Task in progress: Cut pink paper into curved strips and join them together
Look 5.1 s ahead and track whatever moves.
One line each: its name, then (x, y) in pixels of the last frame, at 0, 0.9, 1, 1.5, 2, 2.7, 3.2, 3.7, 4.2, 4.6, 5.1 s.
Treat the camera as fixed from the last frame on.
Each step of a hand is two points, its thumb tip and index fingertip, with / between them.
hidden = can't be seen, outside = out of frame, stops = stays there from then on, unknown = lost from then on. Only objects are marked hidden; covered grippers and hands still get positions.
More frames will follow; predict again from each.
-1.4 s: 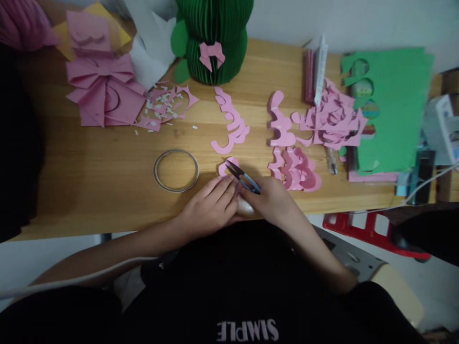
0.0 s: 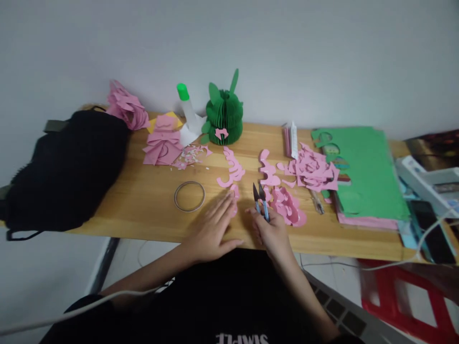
blue-handled thread snips: (260, 200) (251, 199) (253, 195) (284, 172) (253, 188) (243, 186) (253, 186) (254, 178) (255, 181) (259, 179) (244, 190)
thin roll of white tape: (189, 196) (218, 203) (233, 211) (246, 206) (226, 200) (223, 201) (193, 197) (189, 199) stops
small white piece of tape: hidden hidden hidden hidden hidden hidden hidden (235, 186) (236, 189) (235, 181) (232, 176)
left hand: (240, 241)/(238, 201) (210, 218)/(212, 218) (221, 228)/(222, 224) (241, 225)/(255, 204) (231, 202)/(231, 179) (227, 206)/(229, 181) (206, 203)/(215, 187) (228, 194)/(235, 185) (232, 189)/(231, 193) (231, 184)/(230, 187) (234, 181)/(228, 181)
right hand: (249, 207)/(249, 215) (243, 208)/(241, 218) (246, 204)/(246, 222) (263, 183)/(269, 205) (260, 187)/(262, 206) (249, 182)/(262, 206) (256, 180)/(255, 204) (238, 189)/(239, 196) (238, 192)/(239, 199) (259, 184)/(242, 192) (252, 192)/(242, 212)

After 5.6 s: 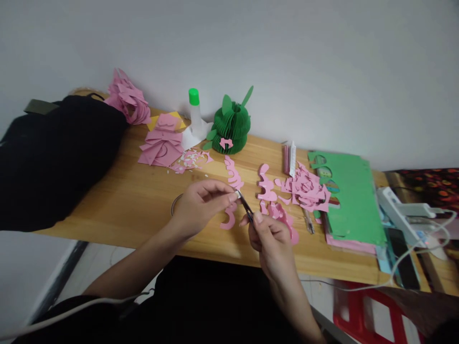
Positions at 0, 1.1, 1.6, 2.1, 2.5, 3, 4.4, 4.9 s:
blue-handled thread snips: (247, 209) (245, 214) (248, 206) (251, 198) (257, 197) (250, 192) (249, 194) (268, 190)
small white piece of tape: (237, 193) (229, 186) (232, 188) (229, 190) hidden hidden hidden (248, 198)
left hand: (237, 197)/(233, 198) (228, 192)/(224, 190) (227, 219)/(229, 194) (219, 207)/(227, 193) (221, 254)/(232, 225) (222, 260)/(232, 228) (231, 229)/(234, 208) (239, 199)/(246, 203)
right hand: (255, 213)/(239, 231) (256, 219)/(239, 240) (237, 215)/(233, 214) (238, 206)/(242, 214) (245, 201)/(244, 207) (238, 196)/(236, 201) (240, 198)/(236, 200) (253, 199)/(249, 206)

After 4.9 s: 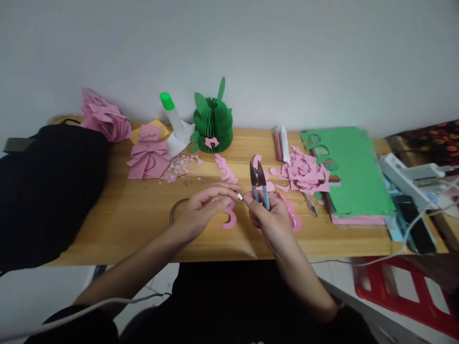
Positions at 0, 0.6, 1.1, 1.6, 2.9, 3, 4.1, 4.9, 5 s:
blue-handled thread snips: (259, 184) (256, 204) (253, 204) (252, 201) (246, 231) (246, 233) (248, 196) (235, 206) (235, 207)
small white piece of tape: (240, 196) (240, 189) (241, 190) (240, 186) (235, 206) (235, 206) (231, 207) hidden hidden
left hand: (230, 200)/(238, 202) (239, 193)/(236, 195) (242, 194)/(240, 198) (239, 190)/(238, 192) (228, 225)/(239, 214) (229, 228)/(240, 218) (216, 231)/(216, 195) (225, 253)/(229, 225) (225, 252)/(229, 224)
right hand: (245, 196)/(243, 204) (271, 208)/(247, 222) (265, 209)/(245, 226) (261, 206)/(247, 225) (248, 232)/(253, 247) (248, 233)/(254, 249) (234, 208)/(240, 216) (234, 212)/(233, 218) (233, 212)/(233, 217)

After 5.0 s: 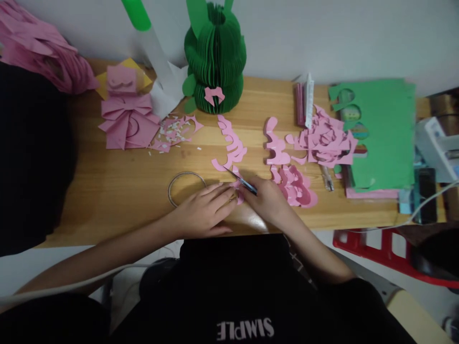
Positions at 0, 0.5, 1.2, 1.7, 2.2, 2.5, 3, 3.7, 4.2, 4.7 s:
blue-handled thread snips: (242, 182) (245, 182) (263, 180) (272, 180) (286, 173) (249, 191) (241, 192) (239, 191) (244, 187) (276, 213)
small white piece of tape: hidden hidden hidden (252, 200) (266, 188) hidden hidden hidden hidden hidden
left hand: (234, 230)/(236, 201) (238, 240)/(240, 202) (232, 215)/(246, 196) (234, 229)/(256, 205) (229, 224)/(240, 197) (232, 246)/(233, 213) (232, 245)/(230, 210) (237, 240)/(229, 203) (234, 229)/(229, 205) (237, 205)/(236, 204)
right hand: (241, 187)/(240, 192) (243, 187)/(245, 196) (255, 188)/(260, 201) (253, 195)/(253, 202) (268, 188)/(269, 193) (238, 203)/(241, 208) (233, 202)/(235, 206) (233, 202)/(233, 206) (238, 202)/(244, 206) (262, 230)/(269, 231)

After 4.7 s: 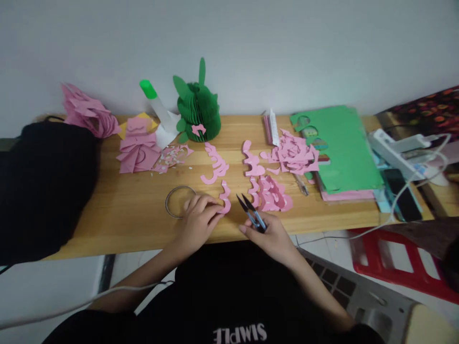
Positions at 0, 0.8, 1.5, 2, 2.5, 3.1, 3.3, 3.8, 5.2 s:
blue-handled thread snips: (252, 213) (266, 220) (259, 219) (256, 219) (248, 209) (242, 161) (250, 151) (244, 162) (238, 178)
thin roll of white tape: (181, 202) (181, 202) (181, 202) (181, 202) (182, 202) (219, 198) (221, 189) (215, 194) (215, 195)
curved pink paper strip: (225, 199) (251, 195) stops
curved pink paper strip: (213, 176) (216, 175) (229, 187) (225, 194) (222, 198) stops
left hand: (222, 211)/(222, 211) (210, 185)/(209, 177) (234, 210)/(228, 193) (237, 223)/(226, 204) (192, 213)/(190, 211) (216, 213)/(221, 184) (219, 208)/(227, 184) (218, 203)/(216, 174) (221, 204)/(221, 172)
right hand: (240, 228)/(248, 231) (256, 228)/(264, 234) (249, 228)/(254, 234) (247, 229)/(251, 235) (239, 219)/(250, 228) (224, 176)/(245, 191) (230, 165)/(249, 183) (255, 148)/(238, 183) (244, 175)/(265, 199)

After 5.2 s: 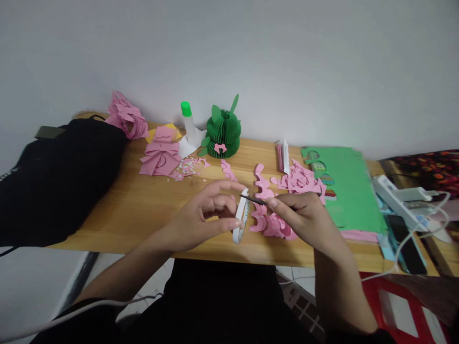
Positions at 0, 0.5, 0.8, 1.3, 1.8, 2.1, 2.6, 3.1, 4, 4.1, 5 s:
blue-handled thread snips: (257, 201) (252, 199) (247, 191) (251, 193) (253, 201) (244, 206) (246, 206) (246, 207) (247, 211) (253, 218) (253, 191)
thin roll of white tape: (241, 215) (192, 206) (188, 205) stops
small white piece of tape: hidden hidden (232, 199) (235, 204) (233, 193) (234, 189) (236, 192) (236, 195) (232, 190) (229, 187) (237, 196)
left hand: (242, 224)/(244, 193) (206, 214)/(212, 200) (225, 211)/(232, 202) (228, 203)/(230, 203) (231, 195)/(228, 196) (235, 193)/(231, 194) (238, 195)/(234, 198) (238, 198)/(233, 198) (231, 193)/(225, 194) (228, 190)/(224, 189) (216, 208)/(223, 206)
right hand: (266, 200)/(279, 225) (256, 191)/(250, 215) (233, 199)/(232, 203) (235, 207)/(238, 211) (262, 196)/(239, 210) (252, 204)/(238, 223) (256, 206)/(242, 227) (256, 209)/(241, 228) (259, 212)/(245, 235) (265, 211)/(249, 235) (242, 194)/(240, 200)

